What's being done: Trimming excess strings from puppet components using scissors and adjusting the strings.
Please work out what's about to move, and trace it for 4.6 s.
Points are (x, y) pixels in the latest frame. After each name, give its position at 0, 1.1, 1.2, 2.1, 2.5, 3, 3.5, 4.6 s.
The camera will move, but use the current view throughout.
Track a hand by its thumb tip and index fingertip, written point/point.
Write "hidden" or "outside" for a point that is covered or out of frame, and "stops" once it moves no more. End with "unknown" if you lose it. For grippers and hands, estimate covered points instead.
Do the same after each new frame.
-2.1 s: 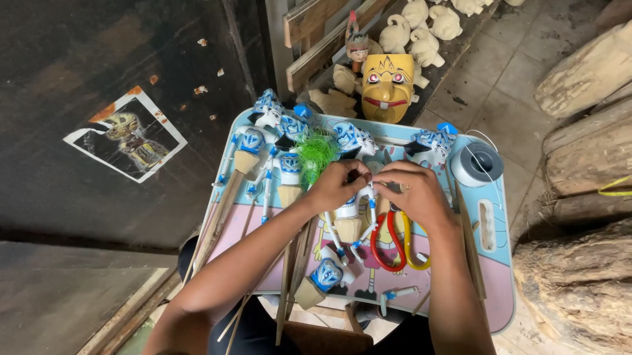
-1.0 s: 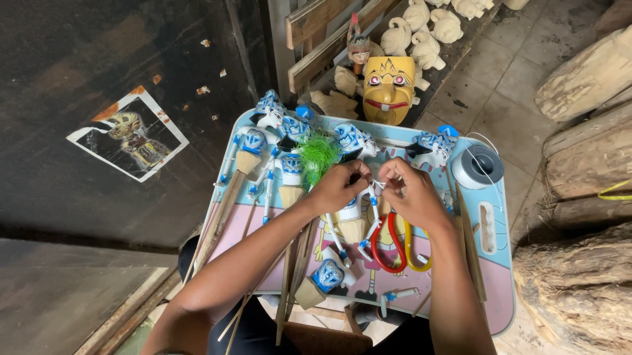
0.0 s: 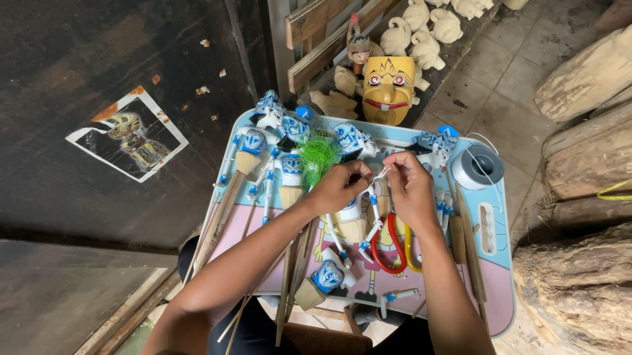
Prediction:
short white string: (380, 175) (378, 184) (380, 184) (401, 172) (403, 176) (383, 184) (393, 172) (386, 183)
left hand: (369, 180)/(372, 179) (369, 182)/(371, 179) (369, 182)/(372, 179) (374, 182)/(380, 186) (376, 193)/(381, 191) (376, 192)/(380, 189) (375, 191)/(379, 189) (372, 188)/(377, 186)
right hand: (392, 168)/(386, 163) (391, 188)/(392, 185) (399, 189)/(396, 190) (435, 153)/(427, 167) (449, 147)/(439, 159) (383, 178)/(384, 168) (406, 158)/(405, 154) (409, 189)/(409, 183)

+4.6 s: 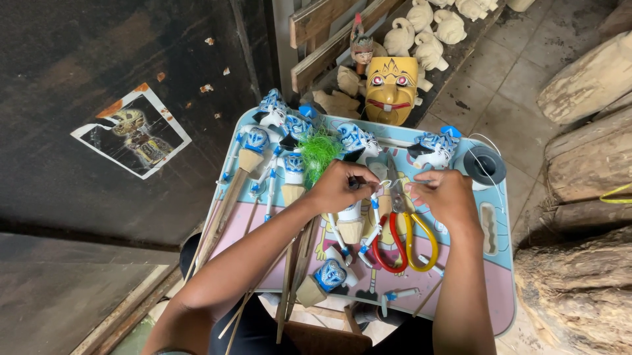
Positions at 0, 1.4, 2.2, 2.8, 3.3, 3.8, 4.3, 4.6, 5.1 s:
white and blue puppet torso with jointed arms: (349, 214) (357, 208) (353, 200) (358, 202) (360, 198) stops
short white string: (389, 182) (381, 178) (366, 181) (365, 185) (381, 179) (377, 174) (376, 168) (357, 179) (354, 184)
left hand: (375, 187)/(379, 185) (380, 182)/(378, 175) (368, 175)/(371, 185) (370, 176)/(367, 183) (371, 190)/(364, 188) (373, 178)/(357, 183) (368, 176)/(369, 173) (365, 168)/(364, 171) (366, 176)/(362, 177)
right hand: (411, 189)/(412, 182) (389, 175)/(382, 178) (377, 186)/(369, 179) (372, 189)/(365, 186) (391, 182)/(385, 182) (384, 170)/(382, 167) (388, 166)/(386, 166) (361, 184)/(362, 186) (354, 195)/(355, 197)

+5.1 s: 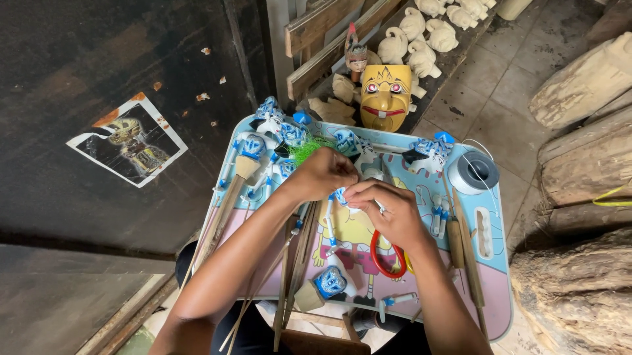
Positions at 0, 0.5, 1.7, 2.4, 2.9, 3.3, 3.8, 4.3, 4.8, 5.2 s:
white and blue puppet torso with jointed arms: (353, 200) (366, 201) stops
short white string: (349, 189) (372, 178) (372, 176) (372, 174) (371, 176) (370, 173) (367, 170) (369, 172) (362, 168) (367, 171)
left hand: (361, 181)/(357, 183) (363, 187)/(360, 183) (367, 182)/(356, 185) (368, 180)/(358, 184) (367, 177)/(364, 179) (367, 175)/(366, 175) (362, 172)/(361, 170) (363, 173)/(364, 172) (356, 168)/(357, 165) (361, 170)/(367, 169)
right hand: (349, 200)/(349, 202) (382, 173)/(381, 172) (375, 177)/(370, 169) (376, 172)/(373, 166) (374, 178)/(371, 170) (374, 177)/(370, 170) (371, 175)/(367, 172) stops

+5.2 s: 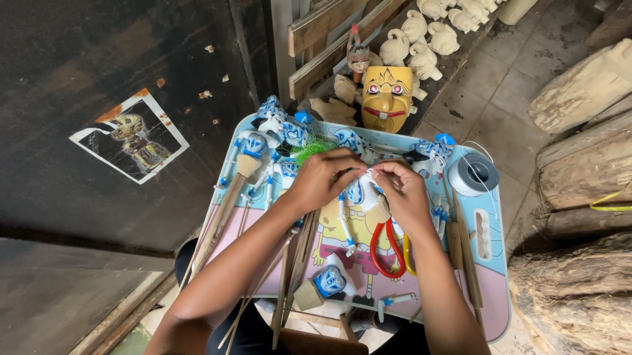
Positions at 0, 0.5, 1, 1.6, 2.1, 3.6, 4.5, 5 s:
left hand: (363, 170)/(369, 169) (359, 160)/(367, 160) (359, 156)/(367, 154) (357, 154)/(363, 150) (368, 178)/(361, 173) (356, 158)/(356, 170) (367, 179)/(367, 173) (359, 167)/(361, 162)
right hand: (374, 173)/(372, 171) (375, 173)/(372, 170) (374, 173)/(372, 170) (364, 180)/(361, 176) (365, 174)/(364, 171) (365, 186)/(363, 178) (372, 176)/(370, 172) (370, 177)/(368, 174)

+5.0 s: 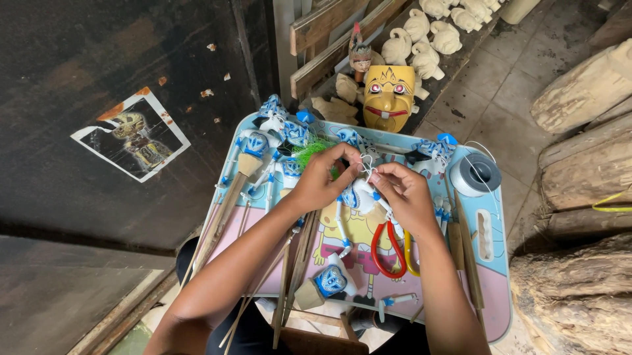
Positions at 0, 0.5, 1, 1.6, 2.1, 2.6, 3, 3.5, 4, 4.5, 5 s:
short white string: (367, 166) (370, 172) (375, 169) (385, 176) (385, 175) (388, 174) (378, 175) (375, 175) stops
left hand: (361, 166)/(363, 161) (356, 170)/(357, 167) (370, 177)/(372, 177) (369, 183)/(367, 181) (369, 182)/(367, 181) (369, 183)/(367, 181) (368, 183)/(366, 183) (368, 184)/(368, 182) (371, 180)/(374, 175) (373, 180)/(372, 183) (369, 182)/(370, 177)
right hand: (372, 176)/(370, 174) (380, 172)/(377, 172) (383, 174)/(381, 172) (402, 172)/(401, 163) (402, 172)/(411, 158) (425, 172)/(429, 155) (385, 176)/(387, 167) (374, 179)/(376, 177) (380, 181)/(377, 178) stops

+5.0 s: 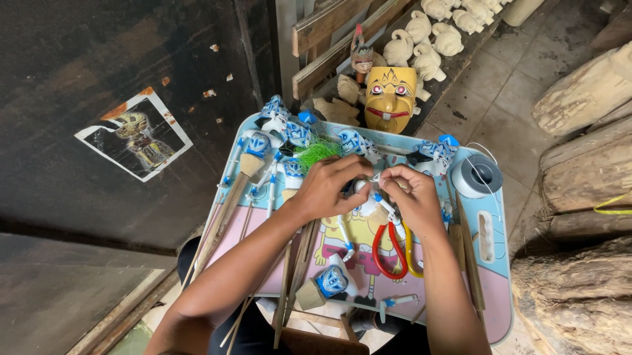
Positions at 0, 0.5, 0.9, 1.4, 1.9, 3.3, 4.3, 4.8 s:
short white string: (375, 178) (377, 178) (378, 180) (379, 177) (378, 176) (397, 171) (383, 175) (376, 169)
left hand: (371, 182)/(372, 178) (370, 178)/(373, 178) (374, 179)/(379, 179) (374, 178)/(381, 175) (378, 178)/(384, 171) (380, 188)/(381, 183) (378, 181)/(381, 180) (377, 173)/(381, 169)
right hand: (383, 182)/(379, 181) (385, 180)/(379, 180) (383, 181)/(380, 182) (383, 180)/(380, 180) (383, 180)/(380, 179) (432, 153)/(423, 155) (400, 170)/(399, 158) (371, 180)/(370, 174)

